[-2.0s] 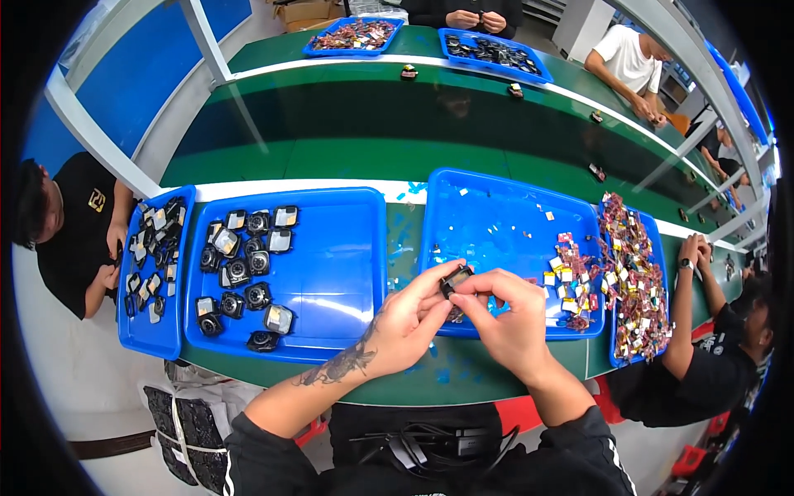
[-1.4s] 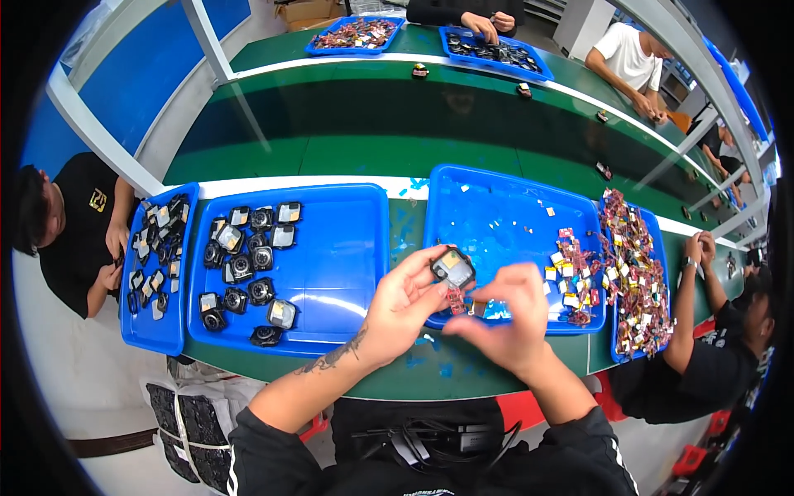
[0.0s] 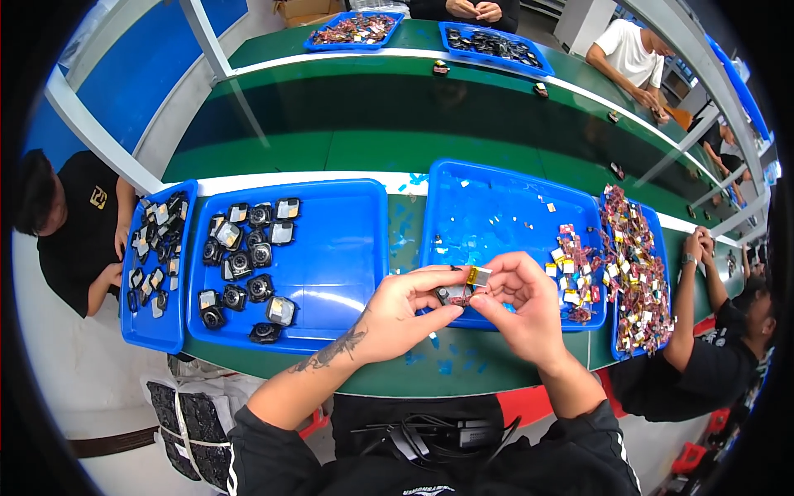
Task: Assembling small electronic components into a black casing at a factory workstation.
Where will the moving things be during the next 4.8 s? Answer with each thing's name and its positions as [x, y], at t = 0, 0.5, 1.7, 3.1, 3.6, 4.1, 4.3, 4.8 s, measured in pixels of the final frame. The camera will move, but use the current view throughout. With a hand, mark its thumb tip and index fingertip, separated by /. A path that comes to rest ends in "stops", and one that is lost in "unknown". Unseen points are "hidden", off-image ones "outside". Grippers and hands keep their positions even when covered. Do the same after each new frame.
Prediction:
black casing with screen: [453, 294] [445, 285] [550, 154] stops
red circuit board with wired battery: [473, 285] [462, 284] [555, 163] stops
black casing with screen: [288, 208] [288, 208] [288, 208] [288, 208] [288, 208] [288, 208] [288, 208] [283, 236]
left hand: [457, 310]/[468, 275] [454, 303]/[462, 254] [283, 403]/[286, 399] [395, 305]/[396, 304] [223, 438]/[209, 431] [187, 432]/[178, 425] [264, 307]/[251, 285] [283, 257]/[276, 244]
right hand: [473, 299]/[484, 271] [466, 287]/[486, 245] [573, 291]/[577, 289] [516, 409]/[514, 405] [574, 421]/[561, 414] [624, 243]/[618, 240] [598, 270]/[594, 258] [532, 292]/[530, 278]

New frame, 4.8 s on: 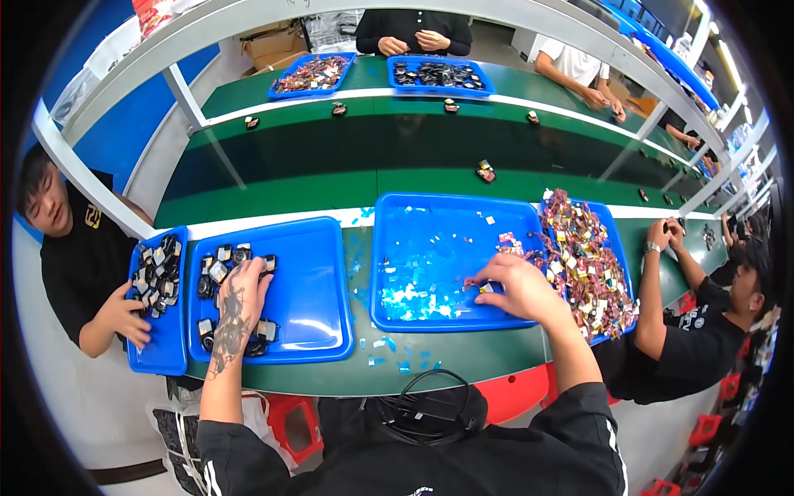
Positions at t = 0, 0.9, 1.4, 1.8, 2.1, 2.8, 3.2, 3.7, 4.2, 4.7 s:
black casing with screen: [267, 263] [422, 253] [372, 249] [406, 247] [402, 264] [377, 243] [371, 248] [394, 246] [368, 249] [378, 251]
red circuit board with wired battery: [479, 285] [452, 306] [452, 306] [443, 295] [437, 288] [424, 272] stops
handful of wired boards and batteries: hidden hidden hidden hidden hidden hidden [575, 262] [570, 252] [564, 243] [584, 239]
left hand: [268, 281]/[262, 270] [425, 251]/[429, 244] [377, 255]/[381, 227] [428, 270]/[426, 258] [403, 266]/[410, 255] [391, 246]/[402, 259] [383, 250]/[393, 261] [407, 253]/[410, 253] [382, 255]/[389, 265] [392, 260]/[397, 269]
right hand: [485, 295]/[482, 282] [489, 292]/[491, 291] [475, 289]/[471, 273] [494, 281]/[492, 282] [466, 246]/[468, 238] [438, 275]/[447, 269] [573, 294]/[571, 237] [571, 266]/[569, 229] [560, 261]/[564, 231] [588, 242]/[588, 227]

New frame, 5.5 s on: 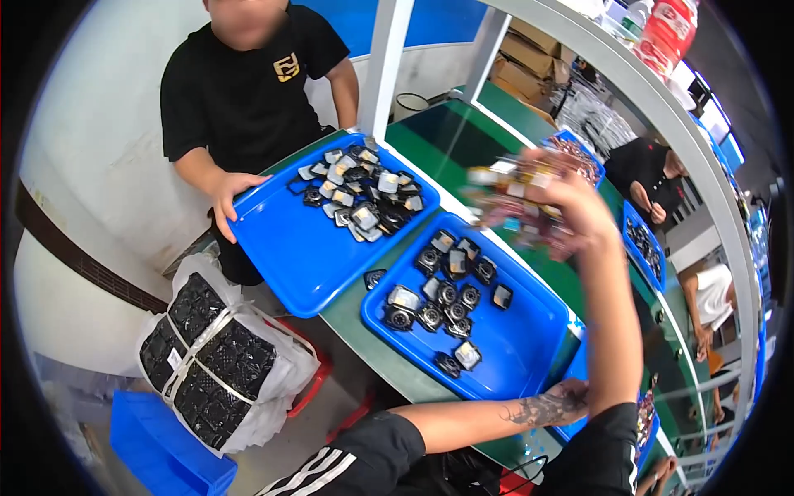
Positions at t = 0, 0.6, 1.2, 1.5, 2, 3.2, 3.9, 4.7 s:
black casing with screen: [653, 369] [653, 369] [683, 364] [674, 377] hidden hidden hidden hidden
red circuit board with wired battery: [652, 376] [652, 376] [678, 366] hidden hidden hidden hidden hidden
black casing with screen: [575, 392] [567, 410] [568, 398] [560, 400] [566, 407] [587, 364] [592, 367] [585, 371]
red circuit board with wired battery: [591, 397] [591, 397] [591, 397] [591, 397] [591, 397] [591, 397] [586, 400] [609, 396]
handful of wired boards and batteries: [524, 201] [412, 223] [319, 244] stops
left hand: [581, 411]/[586, 404] [522, 425]/[533, 427] [565, 410]/[569, 405] [557, 414]/[561, 407] [563, 419]/[571, 414] [589, 368]/[591, 353] [592, 372]/[598, 356] [582, 395]/[588, 388]
right hand: [529, 187]/[521, 156] [275, 224]/[265, 188] [679, 368]/[678, 366] [670, 386]/[669, 385] [665, 402]/[667, 402] [624, 430]/[628, 427] [584, 398]/[586, 390] [597, 395]/[594, 394]

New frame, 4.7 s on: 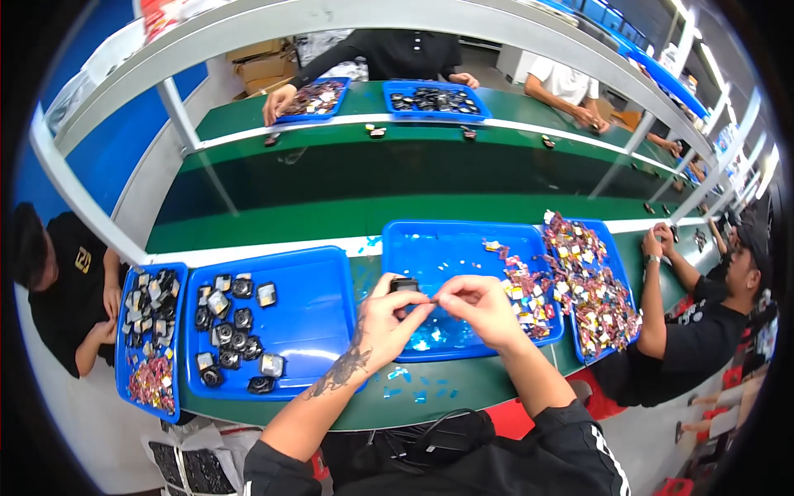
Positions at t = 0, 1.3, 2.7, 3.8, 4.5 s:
black casing with screen: [404, 290] [411, 281] [427, 286] stops
left hand: [427, 311]/[426, 300] [398, 290]/[391, 256] unknown
right hand: [439, 300]/[438, 300] [432, 287]/[426, 278] [435, 303]/[435, 296] [444, 305]/[442, 300] [439, 302]/[451, 287]

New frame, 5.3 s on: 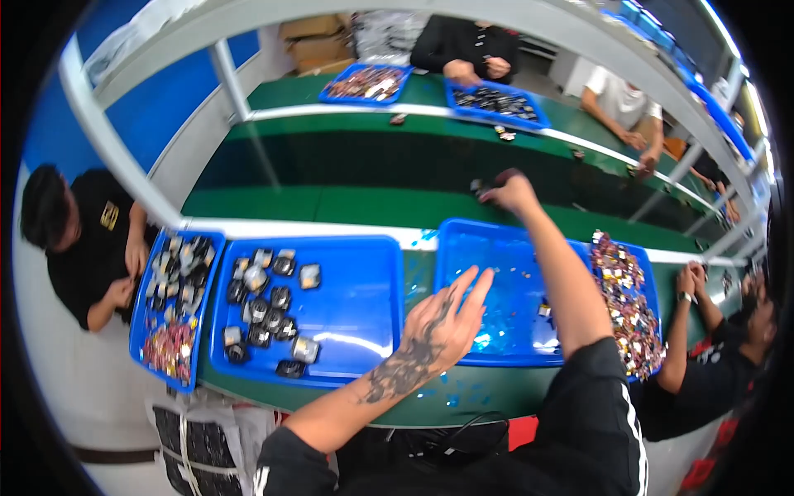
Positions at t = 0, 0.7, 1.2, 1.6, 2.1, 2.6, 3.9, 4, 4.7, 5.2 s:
black casing with screen: [481, 190] [516, 199] stops
red circuit board with wired battery: [499, 186] [529, 204] stops
clump of wired boards and batteries: [607, 254] [612, 263] [608, 267] [599, 244] [558, 277] [546, 269] stops
black casing with screen: [284, 265] [284, 265] [284, 265] [315, 273] [363, 284] [419, 296] [438, 311] [430, 304] [438, 297] [453, 301]
left hand: [477, 308]/[487, 274] [468, 317]/[480, 280] [425, 356]/[437, 335] [272, 298]/[277, 264] [265, 274]/[273, 243] [419, 283]/[430, 272] [454, 327]/[453, 319] [454, 322]/[452, 315] [439, 304]/[445, 286] [446, 322]/[457, 292]
right hand: [482, 200]/[497, 183] [593, 279]/[594, 247] [612, 270]/[616, 264] [599, 254]/[602, 241] [567, 291]/[568, 279] [545, 318]/[550, 311] [470, 302]/[468, 306] [483, 292]/[478, 280] [451, 318]/[447, 307] [456, 315]/[458, 306]

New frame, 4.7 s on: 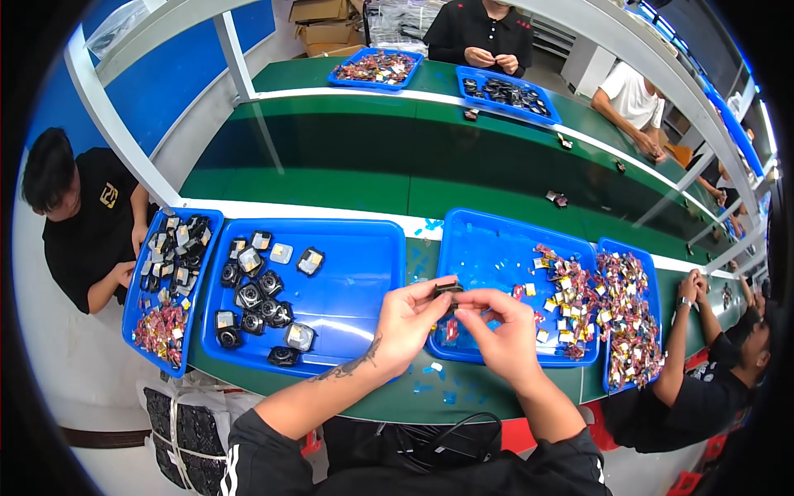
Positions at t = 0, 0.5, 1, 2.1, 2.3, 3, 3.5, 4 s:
black casing with screen: [447, 291] [466, 296] [479, 306] [478, 312] [475, 314] [482, 306] [503, 194] [516, 206]
red circuit board with wired battery: [449, 327] [470, 326] [477, 334] [498, 332] [493, 333] [486, 329] [503, 207] [528, 211]
left hand: [447, 298]/[454, 280] [454, 318]/[466, 287] [453, 314]/[470, 292] [452, 335]/[464, 320] [452, 334]/[460, 327] [456, 329]/[462, 296] [338, 255]/[330, 231] [332, 288]/[303, 264]
right hand: [459, 314]/[455, 302] [465, 311]/[467, 303] [474, 305]/[490, 299] [482, 328]/[482, 325] [479, 331]/[481, 327] [470, 327]/[492, 301] [495, 201]/[509, 178] [530, 227]/[528, 222]

